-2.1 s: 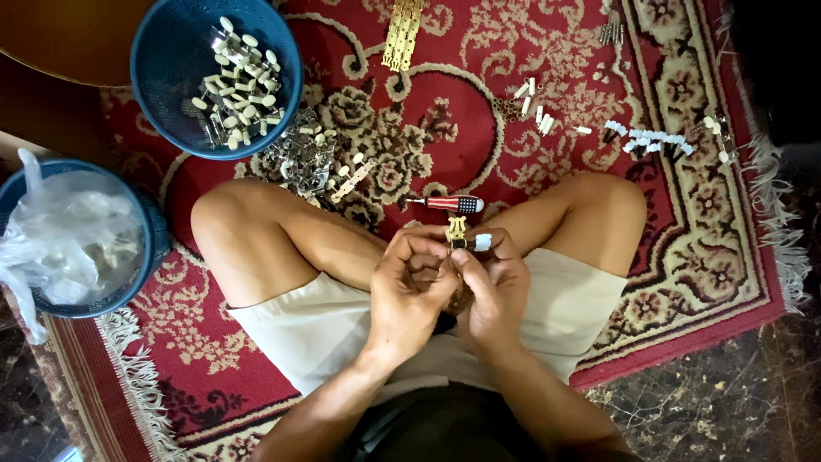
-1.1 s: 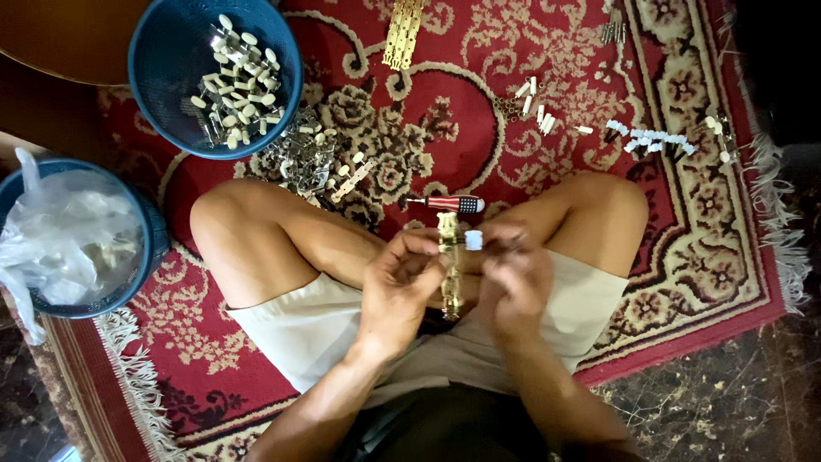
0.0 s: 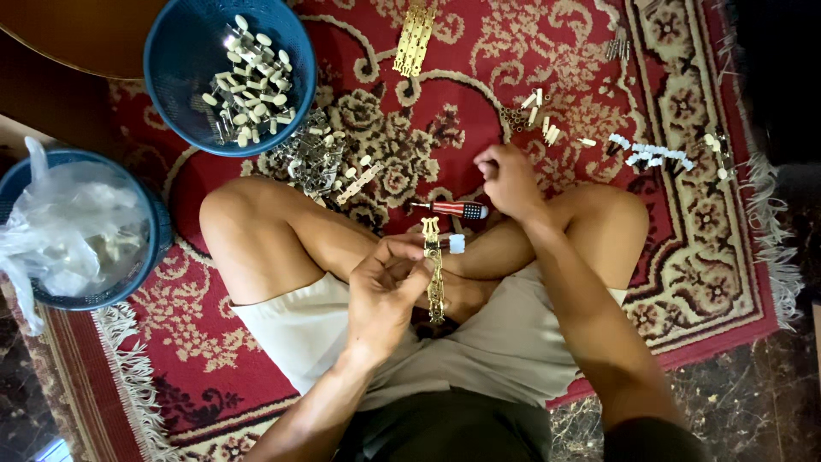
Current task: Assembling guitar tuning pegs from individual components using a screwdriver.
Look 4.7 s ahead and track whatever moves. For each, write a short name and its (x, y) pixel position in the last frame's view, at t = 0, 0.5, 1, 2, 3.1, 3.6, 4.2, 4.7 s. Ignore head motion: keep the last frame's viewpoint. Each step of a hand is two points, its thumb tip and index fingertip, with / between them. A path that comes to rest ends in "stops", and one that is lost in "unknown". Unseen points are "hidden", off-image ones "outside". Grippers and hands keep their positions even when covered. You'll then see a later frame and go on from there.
screwdriver with stars-and-stripes handle: (454, 209) (454, 209) (454, 209) (454, 209) (454, 209) (450, 210) (547, 264) (511, 287)
gold tuner plate with white peg: (434, 267) (444, 266) (452, 272) (455, 275) (451, 277) (446, 279) (433, 262) (440, 261)
left hand: (430, 263)/(423, 258) (441, 261)/(433, 256) (449, 270)/(441, 261) (452, 268)/(447, 262) (447, 272)/(443, 263) (441, 272)/(438, 267) (426, 253)/(422, 249) (434, 251)/(429, 249)
right hand: (478, 169)/(473, 164) (503, 250)/(505, 236) (465, 266)/(457, 264) (470, 267)/(457, 264) (500, 219)/(499, 216) (470, 222)/(467, 200) (552, 288)/(587, 244) (523, 320)/(552, 286)

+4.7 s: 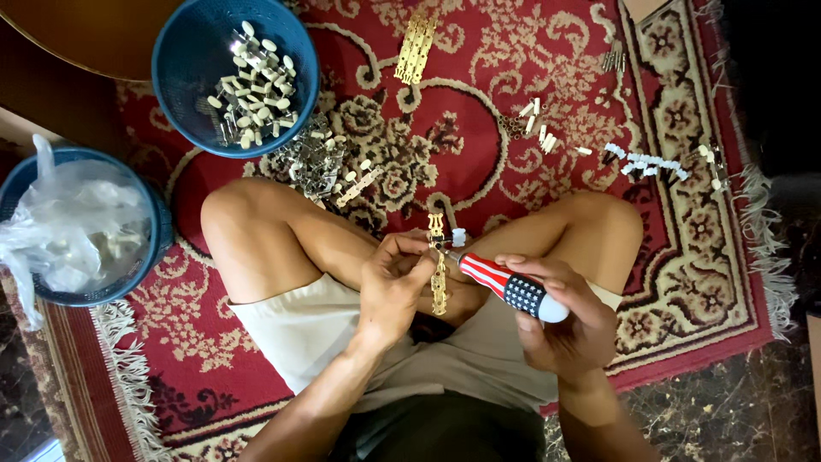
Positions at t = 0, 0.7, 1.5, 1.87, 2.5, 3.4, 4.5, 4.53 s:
screwdriver with stars-and-stripes handle: (505, 284) (481, 271) (468, 257) (474, 247) (465, 242) stops
gold tuner plate with white peg: (437, 262) (443, 260) (436, 249) (424, 222) stops
left hand: (432, 253)/(427, 250) (438, 254)/(431, 246) (434, 239)/(426, 234) (423, 234)/(416, 229) stops
right hand: (517, 317)/(545, 284) (487, 304)/(483, 287) (470, 267)/(479, 244) (467, 248)/(467, 235) (458, 248)/(468, 237) (460, 249)/(473, 233) stops

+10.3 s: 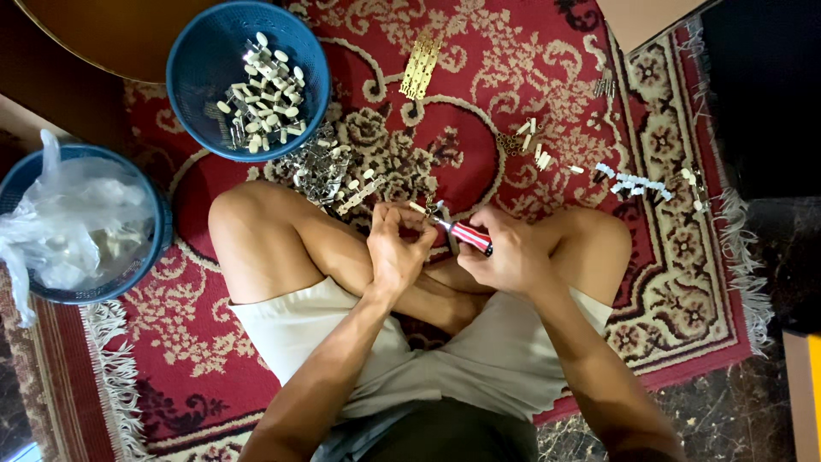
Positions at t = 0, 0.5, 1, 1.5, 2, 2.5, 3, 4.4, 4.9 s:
screwdriver with stars-and-stripes handle: (468, 235) (469, 234) (469, 233) (464, 235) (456, 239) (445, 232) stops
left hand: (426, 223)/(417, 222) (426, 223)/(418, 221) (426, 219)/(425, 202) (423, 220)/(389, 180) (417, 216)/(406, 186) (416, 211)/(421, 193) (414, 213)/(423, 196) (408, 215)/(414, 195) (411, 208)/(416, 188)
right hand: (459, 247)/(474, 231) (462, 240)/(474, 234) (455, 236)/(455, 222) (454, 239)/(454, 223) (444, 238)/(442, 219) (448, 238)/(439, 222) (444, 242)/(429, 223) (439, 237)/(433, 220) (442, 236)/(438, 220)

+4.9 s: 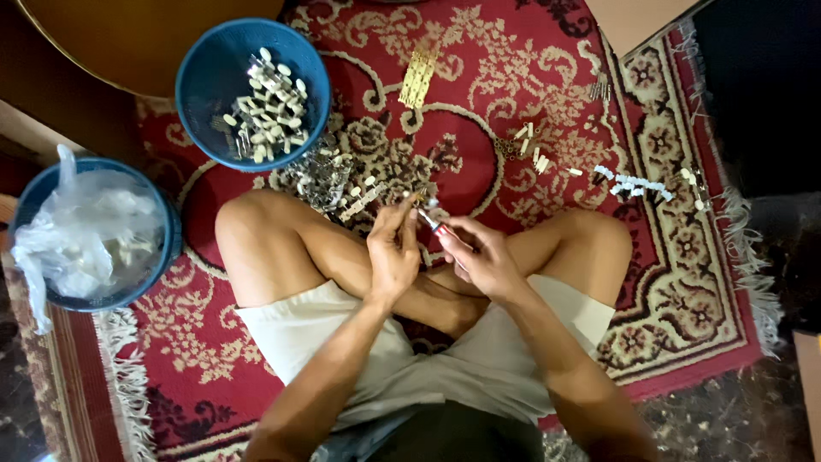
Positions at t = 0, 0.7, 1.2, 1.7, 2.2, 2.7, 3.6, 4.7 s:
screwdriver with stars-and-stripes handle: (443, 231) (488, 245) (492, 259) (480, 271) (479, 272) (483, 255) (487, 245) (474, 259)
gold tuner plate with white peg: (418, 205) (438, 235) (440, 237) (438, 238) (439, 239) (434, 245) (432, 240) (448, 239)
left hand: (412, 212)/(415, 193) (430, 254)/(432, 229) (428, 251)/(431, 227) (423, 252)/(428, 228) (429, 252)/(433, 227) (426, 254)/(432, 230) (433, 247)/(445, 254) (413, 248)/(443, 269)
right hand: (442, 238)/(437, 223) (454, 246)/(455, 244) (454, 249)/(462, 243) (456, 248)/(453, 236) (454, 250)/(452, 243) (452, 254)/(452, 264) (458, 237)/(452, 242) (450, 250)/(457, 231)

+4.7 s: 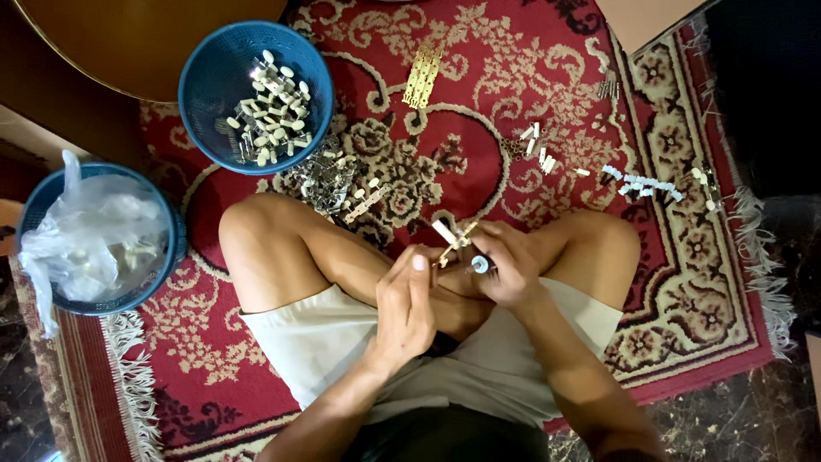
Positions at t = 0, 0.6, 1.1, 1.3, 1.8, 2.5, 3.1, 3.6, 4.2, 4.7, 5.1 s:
screwdriver with stars-and-stripes handle: (481, 263) (486, 246) (479, 225) (479, 223) (483, 222) (482, 234) (467, 248) (455, 235) (468, 242) (455, 242) (453, 237)
gold tuner plate with white peg: (454, 244) (453, 236) (448, 226) (450, 224) (455, 220) (431, 209) (426, 213) (428, 211) (427, 207) (427, 208) (416, 207)
left hand: (419, 253)/(450, 274) (443, 253)/(461, 267) (446, 241)/(453, 243) (445, 242)/(454, 237) (455, 250)/(438, 223) (425, 226)/(433, 210) (418, 221)/(425, 203) (420, 221)/(429, 201) (426, 221)/(428, 198) (425, 222)/(429, 201) (414, 216)/(416, 197)
right hand: (456, 254)/(464, 235) (457, 226)/(459, 217) (454, 218)/(455, 207) (453, 215)/(454, 203) (462, 213)/(462, 201) (473, 242)/(473, 214) (456, 251)/(445, 233) (464, 253)/(450, 235) (464, 248)/(440, 225) (451, 248)/(433, 228) (446, 243)/(439, 220)

